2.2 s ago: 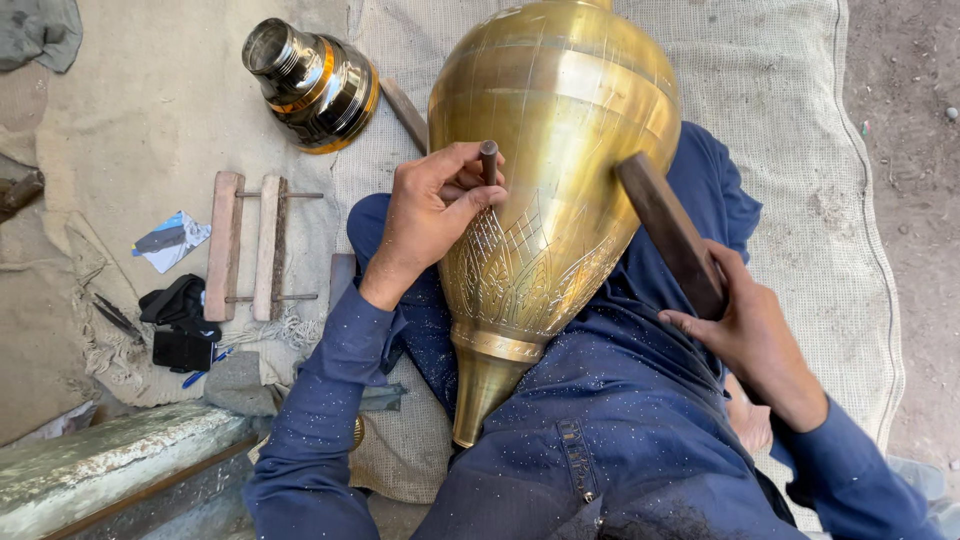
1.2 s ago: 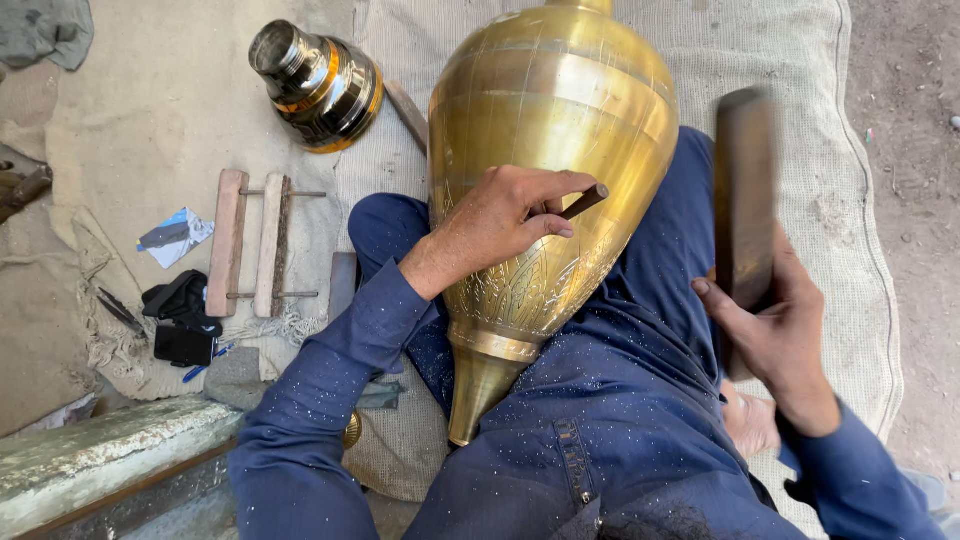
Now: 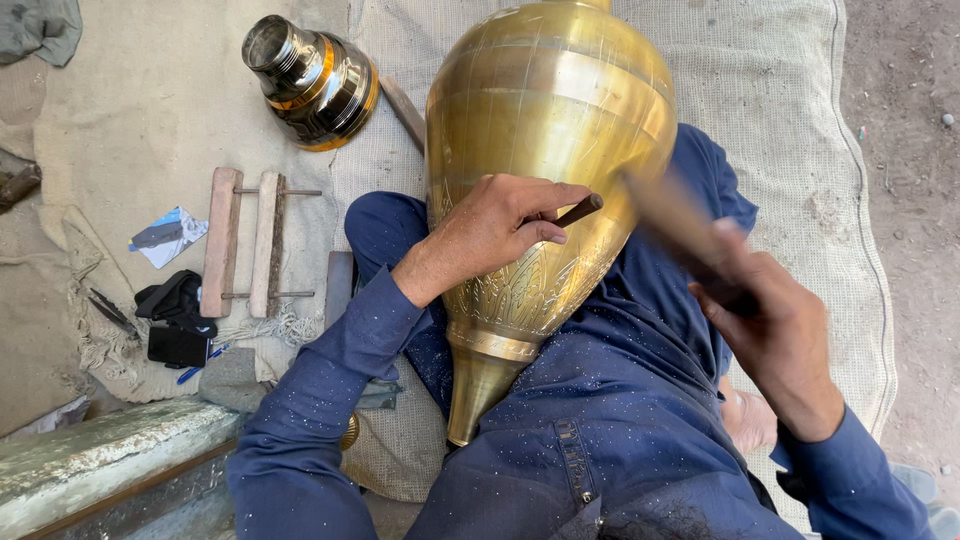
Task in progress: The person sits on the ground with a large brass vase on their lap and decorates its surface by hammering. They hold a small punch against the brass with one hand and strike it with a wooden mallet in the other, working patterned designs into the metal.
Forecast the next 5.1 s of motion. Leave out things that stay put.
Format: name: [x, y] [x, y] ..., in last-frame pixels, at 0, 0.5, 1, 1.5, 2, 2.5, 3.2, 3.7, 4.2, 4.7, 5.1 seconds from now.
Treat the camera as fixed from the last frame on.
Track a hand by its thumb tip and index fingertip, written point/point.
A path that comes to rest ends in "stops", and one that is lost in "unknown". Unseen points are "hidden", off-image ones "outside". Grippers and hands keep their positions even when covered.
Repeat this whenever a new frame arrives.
small metal punch: [574, 214] [570, 217] [566, 221] [563, 225] [560, 226] [559, 228] [553, 234] [549, 238] [547, 241] [542, 241] [483, 240]
dark wooden mallet stick: [705, 258] [700, 248] [718, 242] [740, 238] [709, 260] [695, 264] [695, 268] [715, 261] [725, 256] [711, 271] [687, 260]
left hand: [566, 236]/[594, 190] [559, 239]/[588, 191] [556, 243]/[581, 195] [556, 247]/[577, 200] [553, 251]/[572, 202] [551, 253]/[573, 207] [552, 258]/[572, 209] [545, 258]/[563, 213] [541, 263]/[559, 219] [540, 265]/[553, 221] [505, 243]/[482, 223]
right hand: [691, 303]/[721, 230] [692, 301]/[726, 228] [692, 303]/[745, 220] [702, 298]/[765, 214] [690, 312]/[707, 249] [698, 309]/[715, 242] [693, 313]/[718, 244] [700, 315]/[747, 237] [702, 311]/[757, 231] [711, 324]/[717, 264] [687, 290]/[691, 210]

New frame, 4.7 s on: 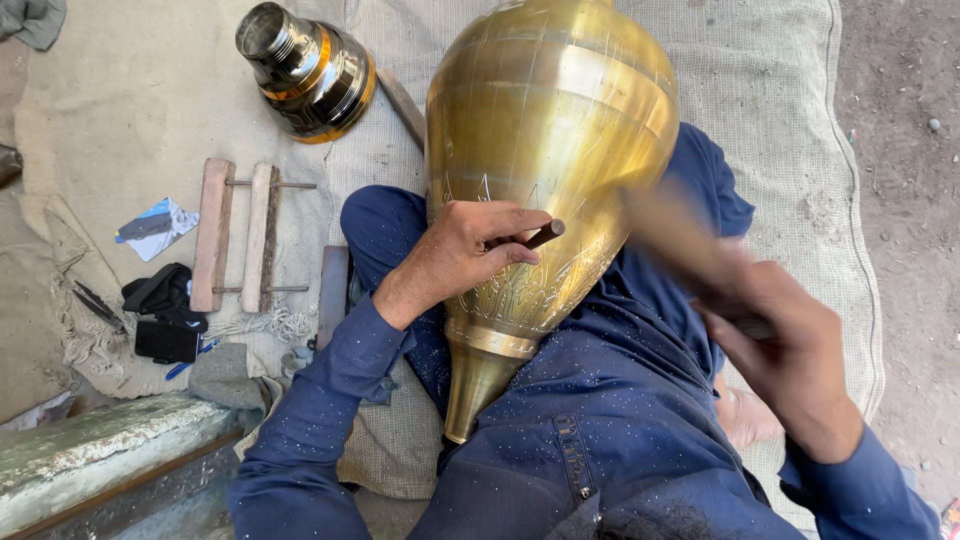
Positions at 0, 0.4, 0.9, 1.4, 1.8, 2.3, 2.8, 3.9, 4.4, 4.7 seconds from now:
small metal punch: [540, 239] [480, 237] [479, 245] [513, 236] [544, 236] [555, 253] [546, 242] [476, 232] [491, 228] [523, 216]
dark wooden mallet stick: [708, 270] [683, 258] [624, 196] [692, 213] [708, 255] [702, 272] [739, 240] [665, 173] [687, 166] [695, 189]
left hand: [538, 262]/[551, 218] [503, 240]/[479, 219] [505, 248]/[469, 227] [529, 249]/[514, 222] [546, 261]/[549, 209] [552, 266]/[581, 233] [545, 262]/[557, 222] [500, 236]/[469, 211] [514, 233]/[494, 211] [534, 239]/[523, 193]
right hand: [707, 323]/[714, 263] [682, 288]/[688, 210] [623, 240]/[555, 152] [727, 244]/[660, 187] [709, 307]/[714, 211] [691, 307]/[728, 246] [695, 284]/[723, 248] [624, 209]/[579, 136] [641, 185]/[552, 140] [692, 243]/[674, 151]

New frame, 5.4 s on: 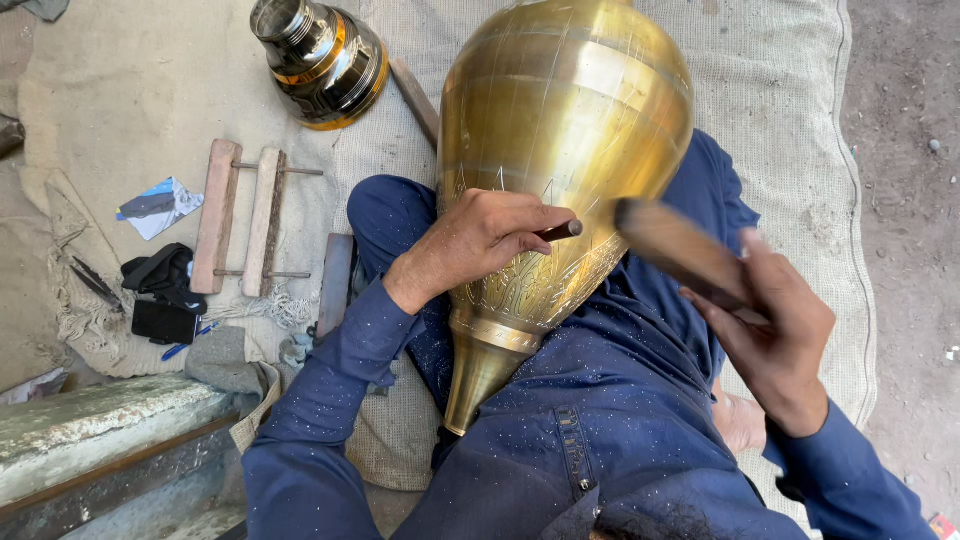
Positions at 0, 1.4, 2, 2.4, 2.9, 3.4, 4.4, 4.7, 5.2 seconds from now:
small metal punch: [554, 234] [483, 207] [529, 197] [551, 211] [560, 217] [494, 183] [504, 194] [525, 184] [544, 203]
dark wooden mallet stick: [708, 267] [690, 131] [723, 198] [721, 219] [724, 220] [727, 219] [701, 139] [712, 147] [719, 210]
left hand: [547, 243]/[579, 213] [509, 214]/[480, 194] [539, 220]/[530, 171] [548, 231]/[567, 185] [550, 236]/[576, 195] [515, 195]/[494, 161] [522, 201]/[496, 161] [535, 209]/[526, 160] [544, 218]/[564, 176]
right hand: [698, 299]/[745, 241] [658, 153]/[550, 100] [717, 247]/[693, 162] [701, 274]/[761, 188] [691, 264]/[741, 190] [691, 239]/[684, 163] [665, 185]/[609, 112] [698, 212]/[707, 89] [704, 261]/[753, 167]

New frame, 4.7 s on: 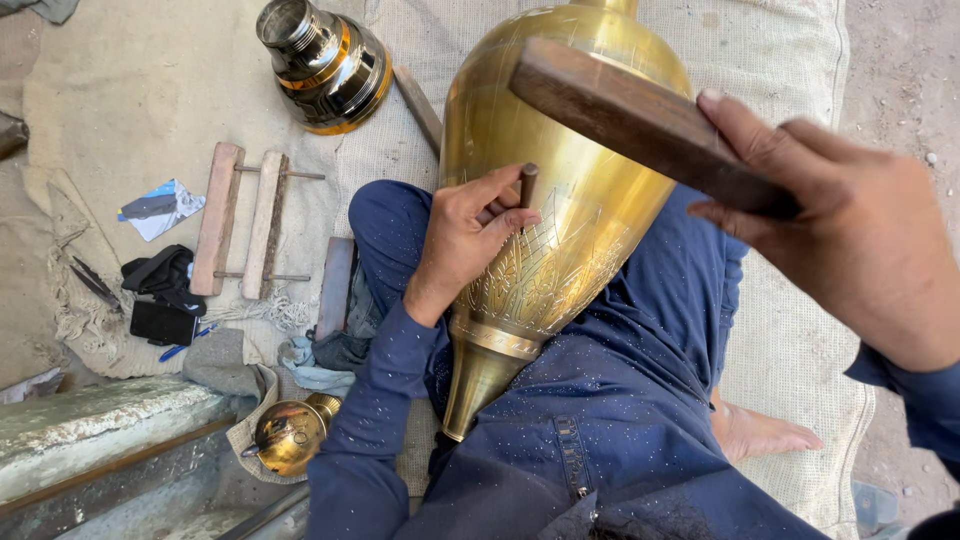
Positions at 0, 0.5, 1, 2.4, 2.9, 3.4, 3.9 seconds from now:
small metal punch: [526, 191] [545, 210] [534, 199] [548, 227] [500, 237] [523, 230] [500, 220]
dark wooden mallet stick: [713, 158] [719, 220] [693, 250] [718, 250] [685, 223] [691, 215] [753, 232]
left hand: [535, 216]/[527, 167] [545, 225]/[565, 183] [546, 222]/[546, 181] [555, 246]/[552, 202] [526, 242]/[496, 226] [540, 244]/[522, 208] [522, 228]/[492, 199]
right hand: [698, 222]/[707, 100] [703, 270]/[752, 178] [680, 287]/[710, 197] [712, 302]/[716, 213] [642, 276]/[611, 172] [680, 284]/[653, 183] [716, 257]/[687, 172]

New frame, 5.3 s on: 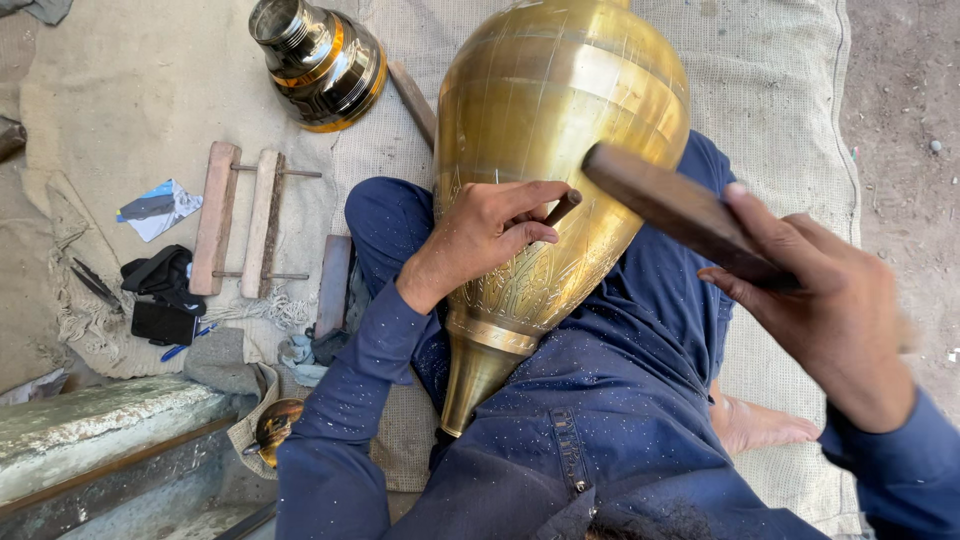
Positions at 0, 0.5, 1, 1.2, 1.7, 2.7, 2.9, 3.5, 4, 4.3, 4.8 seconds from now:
small metal punch: [558, 213] [569, 222] [507, 192] [490, 206] [491, 205] [562, 205] [569, 213] [562, 200] [495, 188] [490, 194] [511, 183]
dark wooden mallet stick: [727, 240] [710, 259] [729, 224] [710, 197] [676, 140] [753, 215] [745, 233] [719, 225] [710, 184] [621, 110] [692, 150]
left hand: [557, 233]/[572, 186] [558, 238]/[588, 198] [524, 208]/[504, 164] [514, 210]/[484, 182] [515, 212]/[480, 183] [556, 228]/[580, 178] [561, 232]/[593, 191] [560, 220]/[575, 177] [519, 196]/[483, 161] [513, 197]/[477, 165] [527, 196]/[498, 153]
right hand: [717, 290]/[739, 196] [687, 294]/[722, 226] [690, 253]/[693, 171] [667, 226]/[648, 143] [652, 161]/[553, 101] [708, 259]/[792, 176] [701, 273]/[773, 200] [695, 264]/[715, 190] [671, 213]/[660, 129] [626, 153]/[591, 46] [668, 200]/[629, 123]

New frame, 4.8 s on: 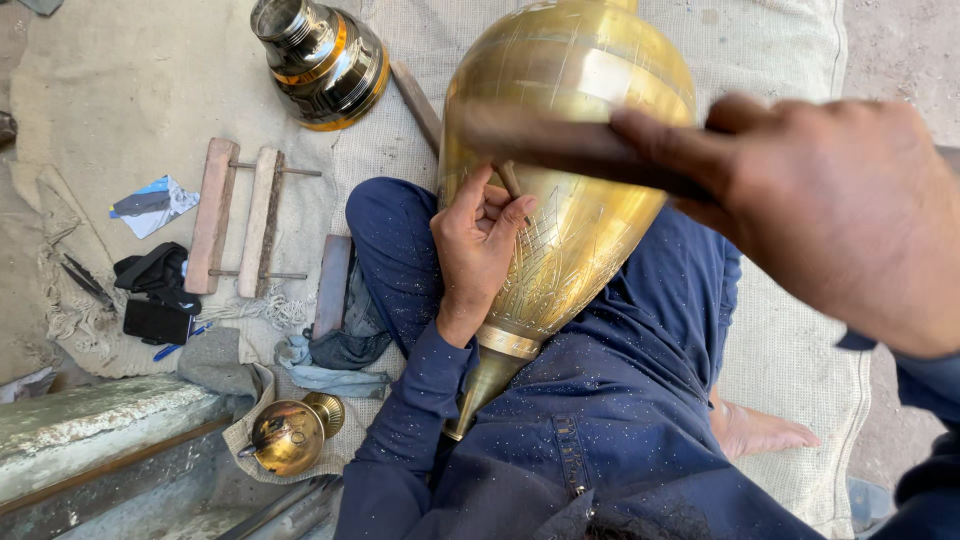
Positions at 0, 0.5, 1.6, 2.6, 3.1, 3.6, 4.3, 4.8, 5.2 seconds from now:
small metal punch: [513, 186] [546, 185] [531, 185] [585, 239] [572, 220] [513, 218] [531, 216] [501, 208] [495, 215]
dark wooden mallet stick: [698, 158] [757, 216] [715, 176] [705, 285] [746, 235] [734, 215] [718, 212] [752, 235] [664, 173]
left hand: [529, 199]/[500, 155] [551, 212]/[556, 154] [539, 211]/[538, 158] [574, 253]/[612, 222] [567, 240]/[587, 195] [536, 228]/[508, 198] [546, 232]/[527, 189] [524, 216]/[497, 188] [520, 222]/[486, 195]
right hand: [673, 206]/[634, 129] [719, 251]/[721, 164] [687, 241]/[733, 131] [681, 317]/[734, 260] [695, 278]/[738, 215] [682, 247]/[675, 146] [695, 272]/[684, 173] [701, 258]/[684, 178] [640, 229]/[616, 122]

